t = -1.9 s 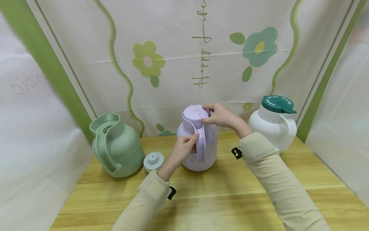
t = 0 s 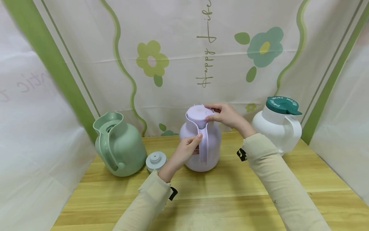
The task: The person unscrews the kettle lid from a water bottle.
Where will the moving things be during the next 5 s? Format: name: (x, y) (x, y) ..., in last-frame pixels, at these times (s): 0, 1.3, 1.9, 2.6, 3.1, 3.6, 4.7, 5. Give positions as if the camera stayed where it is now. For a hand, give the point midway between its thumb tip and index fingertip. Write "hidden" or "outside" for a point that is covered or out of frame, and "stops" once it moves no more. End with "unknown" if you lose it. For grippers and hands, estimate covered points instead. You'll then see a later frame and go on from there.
right hand: (206, 113) (211, 105) (203, 112) (200, 113) stops

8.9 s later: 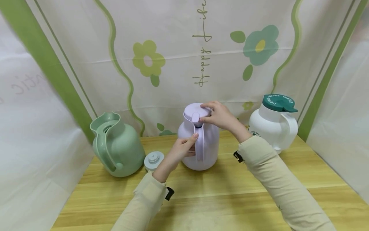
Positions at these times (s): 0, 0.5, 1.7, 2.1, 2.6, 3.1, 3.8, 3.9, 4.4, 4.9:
right hand: (201, 113) (197, 111) (211, 110) (198, 112) (201, 112) (207, 112) (198, 110) (198, 110) (203, 111) (196, 111)

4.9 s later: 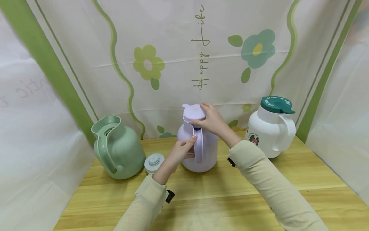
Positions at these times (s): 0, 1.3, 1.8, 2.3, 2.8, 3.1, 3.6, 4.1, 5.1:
lavender kettle lid with white stopper: (194, 114) (194, 114) (196, 113) (195, 113) (194, 113) (194, 113) (193, 113) (193, 112) (200, 107)
right hand: (195, 113) (191, 114) (199, 114) (198, 109) (193, 111) (193, 112) (193, 112) (191, 112) (203, 101)

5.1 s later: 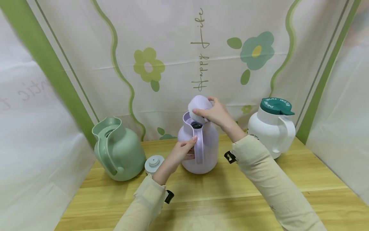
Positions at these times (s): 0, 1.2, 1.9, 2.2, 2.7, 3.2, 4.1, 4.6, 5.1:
lavender kettle: (198, 144) (198, 143) (197, 143) (197, 144) (197, 144) (197, 144) (192, 139) (188, 135) (188, 134)
lavender kettle lid with white stopper: (200, 108) (224, 119) (226, 128) (227, 131) (231, 140) (230, 152) (223, 146) (218, 143) (217, 149)
left hand: (198, 142) (197, 144) (197, 143) (197, 143) (197, 142) (197, 139) (192, 132) (186, 127) (186, 127)
right hand: (202, 103) (227, 114) (228, 124) (228, 127) (234, 136) (233, 151) (227, 146) (222, 144) (221, 150)

